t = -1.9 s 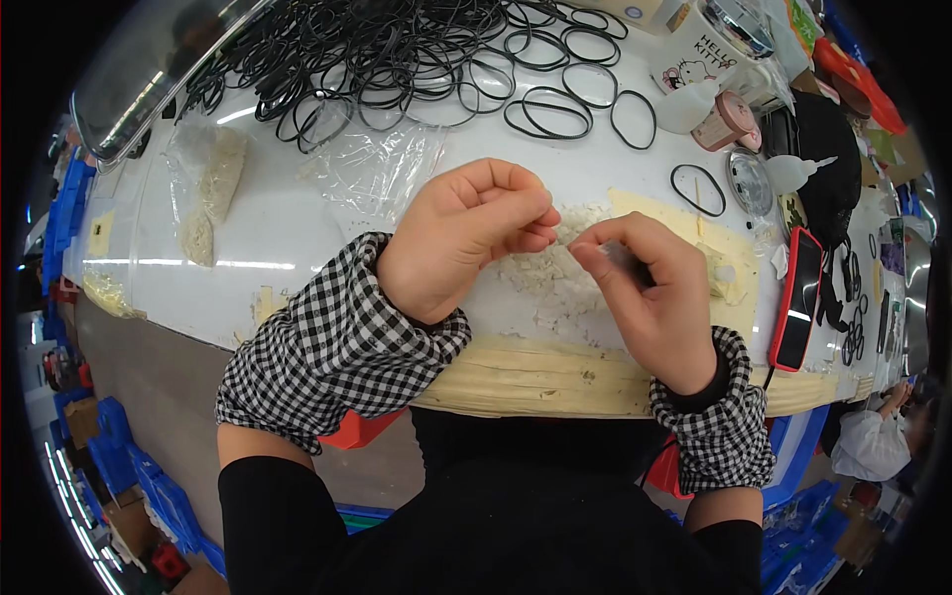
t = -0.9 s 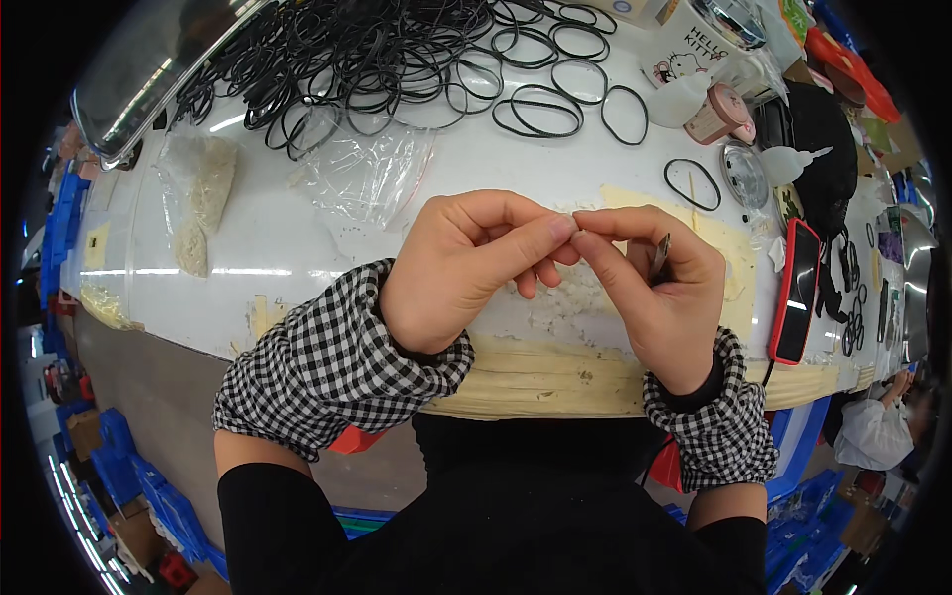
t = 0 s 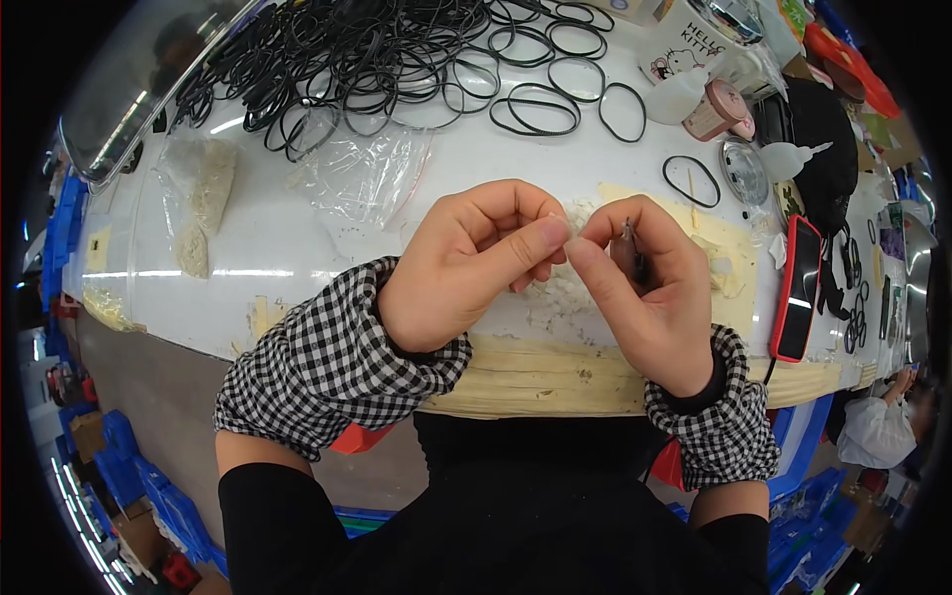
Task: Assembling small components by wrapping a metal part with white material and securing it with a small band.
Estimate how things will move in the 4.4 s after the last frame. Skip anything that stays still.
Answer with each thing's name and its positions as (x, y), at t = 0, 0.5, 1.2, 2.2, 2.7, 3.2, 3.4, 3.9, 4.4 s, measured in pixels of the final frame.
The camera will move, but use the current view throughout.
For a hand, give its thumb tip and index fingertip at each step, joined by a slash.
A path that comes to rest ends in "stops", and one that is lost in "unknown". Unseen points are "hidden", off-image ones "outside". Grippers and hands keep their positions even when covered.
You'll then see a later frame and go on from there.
grey metal craft knife: (637, 254) (609, 252) (603, 252) (605, 257) (606, 258) (621, 294) (628, 293) (620, 272) (621, 281)
small white plastic piece: (567, 232) (568, 245) (566, 253) (569, 259) (569, 261) (572, 246) (573, 229) (569, 216) (578, 230)
left hand: (557, 223)/(561, 237) (554, 225)/(565, 255) (557, 234)/(564, 260) (564, 240)/(560, 265) (562, 243)/(558, 267) (560, 231)/(568, 258) (550, 214)/(574, 243) (544, 212)/(577, 224) (550, 221)/(572, 237)
right hand: (577, 258)/(590, 245) (566, 268)/(621, 262) (568, 267)/(620, 265) (564, 272)/(620, 273) (565, 274)/(622, 278) (590, 267)/(598, 237) (605, 268)/(598, 228) (612, 253)/(594, 215) (605, 252)/(598, 220)

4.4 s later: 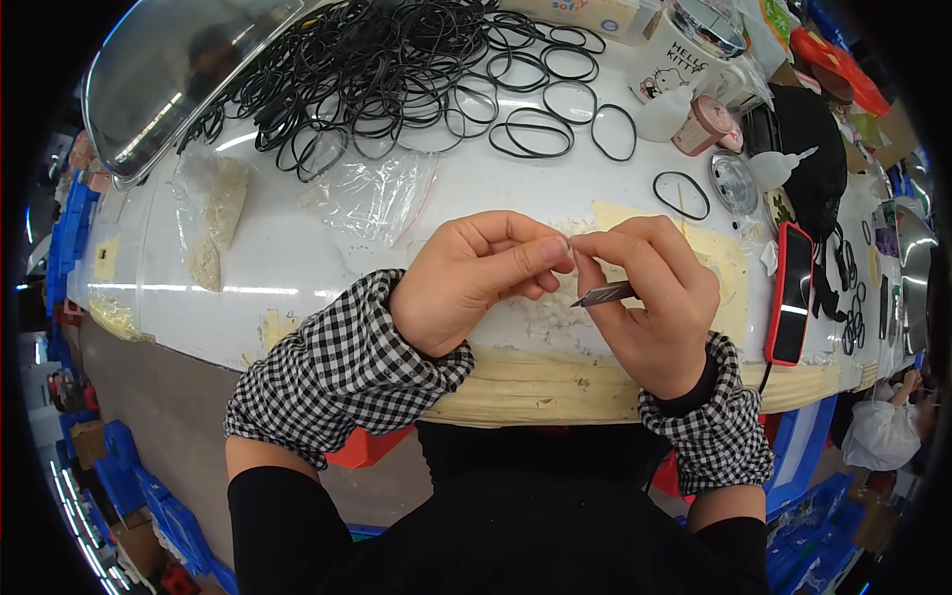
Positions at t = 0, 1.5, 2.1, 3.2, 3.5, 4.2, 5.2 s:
grey metal craft knife: (610, 293) (596, 264) (596, 264) (573, 283) (617, 265) (617, 277) (614, 298)
left hand: (544, 239)/(565, 253) (550, 250)/(562, 269) (551, 248)/(562, 271) (515, 212)/(520, 216) (551, 239)/(572, 240) (538, 229)/(559, 229) (546, 235)/(563, 248)
right hand: (596, 267)/(587, 237) (562, 277)/(611, 278) (560, 278)/(614, 278) (579, 289)/(579, 269) (594, 263)/(590, 242) (600, 266)/(586, 245) (603, 265)/(585, 232)

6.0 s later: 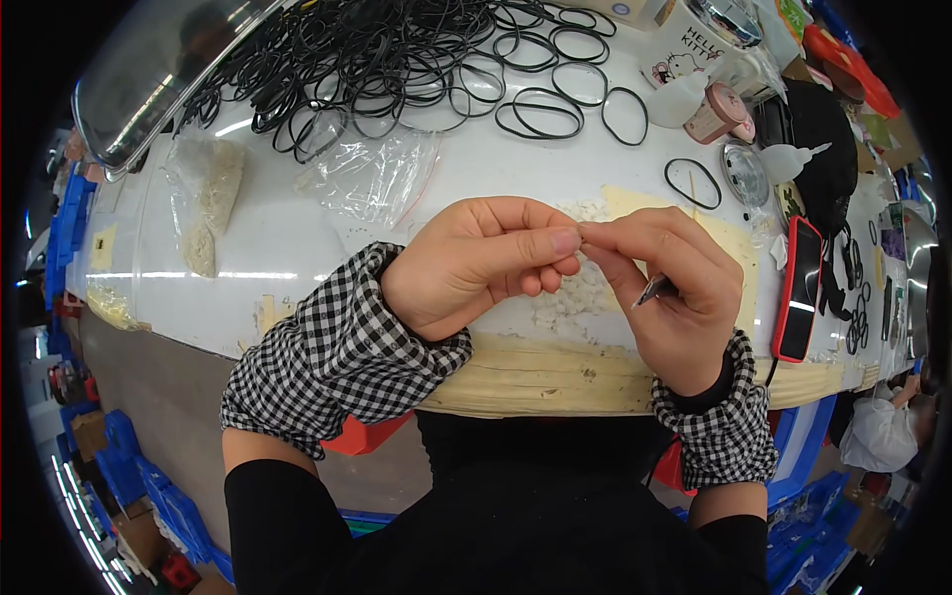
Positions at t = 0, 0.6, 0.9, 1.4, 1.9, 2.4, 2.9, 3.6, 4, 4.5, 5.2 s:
grey metal craft knife: (654, 289) (657, 293) (645, 304) (609, 253) (606, 257) (606, 258) (606, 265) (626, 263) (630, 241) (600, 267) (597, 268)
small white plastic piece: (582, 239) (581, 241) (577, 238) (572, 254) (571, 260) (572, 262) (573, 264) (561, 231) (565, 230) (567, 270) (565, 275)
left hand: (559, 226)/(575, 244) (561, 223)/(582, 241) (557, 224)/(579, 243) (557, 239)/(566, 259) (552, 250)/(573, 259) (559, 250)/(567, 262) (556, 251)/(570, 265) (551, 226)/(554, 242) (557, 226)/(563, 242) (556, 256)/(568, 271) (555, 263)/(566, 274)
right hand: (610, 253)/(597, 225) (600, 256)/(593, 223) (597, 261)/(594, 218) (576, 272)/(628, 259) (571, 274)/(626, 275) (570, 275)/(623, 272) (571, 282)/(624, 279) (611, 258)/(606, 233) (581, 269)/(622, 247) (570, 287)/(632, 280) (571, 286)/(631, 284)

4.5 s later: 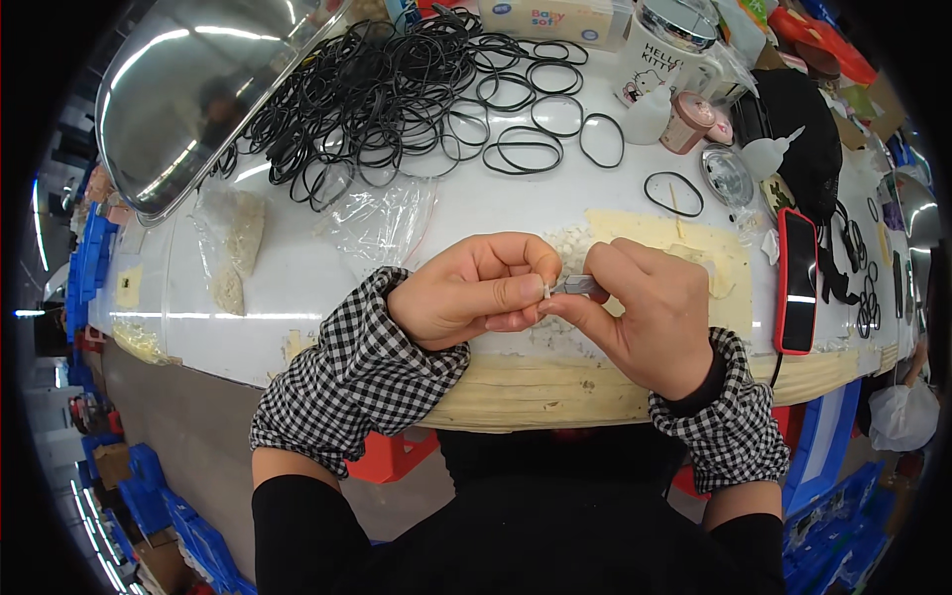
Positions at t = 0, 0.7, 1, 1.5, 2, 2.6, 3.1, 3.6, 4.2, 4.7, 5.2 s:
grey metal craft knife: (580, 284) (577, 286) (579, 288) (582, 291) (600, 290) (603, 285) (566, 315) (559, 309) (609, 283) (618, 288) (601, 292)
small white plastic piece: (546, 290) (545, 294) (546, 294) (548, 293) (561, 260) (553, 249) hidden hidden hidden hidden hidden
left hand: (534, 279)/(548, 291) (534, 285)/(547, 293) (535, 283)/(544, 296) (537, 282)/(543, 299) (537, 251)/(555, 266) (526, 247)/(553, 235) (476, 192)/(497, 203) (512, 214)/(531, 228) (537, 251)/(555, 269) (532, 247)/(550, 260) (532, 241)/(545, 264)
right hand: (555, 305)/(611, 293) (555, 304)/(611, 297) (556, 310)/(609, 295) (558, 314)/(609, 296) (591, 282)/(583, 259) (594, 271)/(576, 246) (579, 311)/(566, 298) (564, 306)/(565, 292) (585, 271)/(578, 254) (579, 272)/(569, 247) (569, 282)/(572, 265)

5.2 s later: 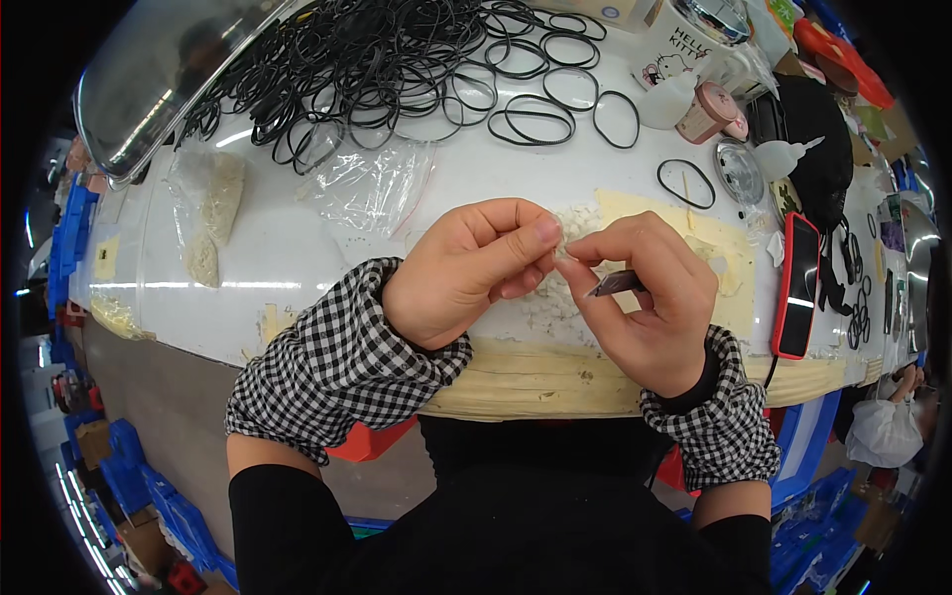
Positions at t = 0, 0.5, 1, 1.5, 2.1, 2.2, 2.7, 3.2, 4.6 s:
grey metal craft knife: (616, 283) (597, 255) (593, 263) (595, 262) (593, 268) (591, 266) (559, 288) (611, 260) (599, 247)
small white plastic piece: (561, 248) (562, 260) (558, 268) (559, 266) (557, 266) hidden hidden hidden hidden
left hand: (544, 221)/(555, 246) (551, 234)/(552, 256) (550, 240)/(547, 259) (551, 240)/(554, 261) (552, 243)/(543, 266) (544, 223)/(537, 248) (511, 184)/(527, 186) (553, 244)/(568, 253) (549, 224)/(561, 244)
right hand: (581, 269)/(587, 251) (559, 275)/(613, 271) (555, 283)/(611, 285) (557, 283)/(618, 281) (559, 286)/(620, 290) (560, 284)/(617, 285) (574, 296)/(576, 277) (597, 258)/(596, 239) (558, 273)/(613, 262)

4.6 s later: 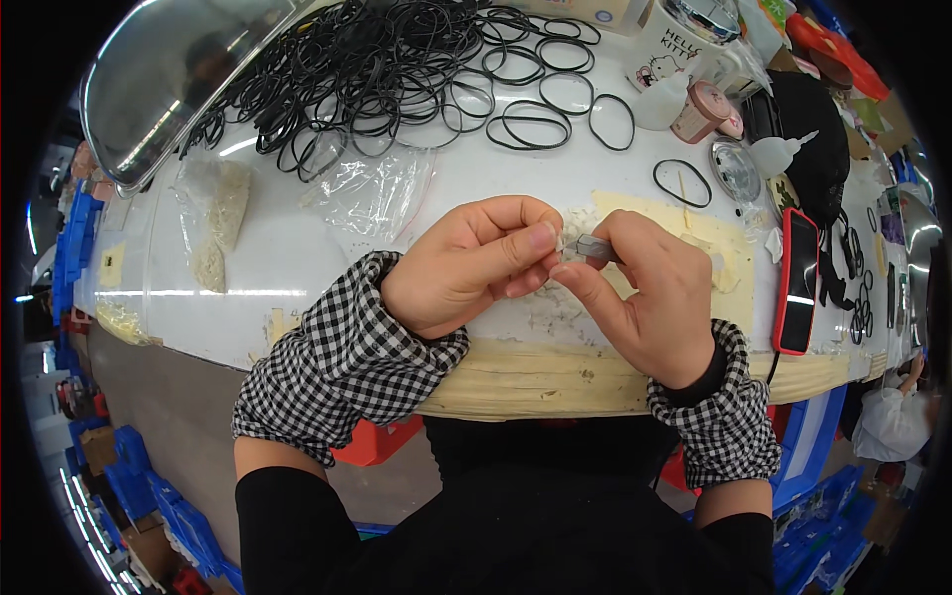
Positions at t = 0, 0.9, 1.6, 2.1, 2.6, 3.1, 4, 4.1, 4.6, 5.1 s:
grey metal craft knife: (593, 247) (588, 262) (586, 261) (587, 262) (569, 280) (556, 285) (592, 251) (592, 254) (559, 278) (625, 250)
small white plastic piece: (559, 241) (560, 259) (559, 260) (560, 262) (526, 209) (528, 210) (561, 250) (560, 251) hidden hidden
left hand: (544, 226)/(556, 245) (543, 242)/(555, 252) (544, 244)/(555, 250) (546, 243)/(557, 250) (513, 197)/(518, 211) (515, 196)/(522, 207) (551, 231)/(554, 260) (550, 230)/(554, 259) (501, 185)/(512, 191) (545, 230)/(563, 246)
right hand: (553, 273)/(608, 262) (550, 283)/(598, 283) (548, 282)/(597, 285) (550, 281)/(598, 285) (560, 292)/(584, 275) (567, 295)/(567, 276) (556, 266)/(608, 269) (556, 270)/(608, 272) (552, 292)/(569, 271) (588, 253)/(577, 229)

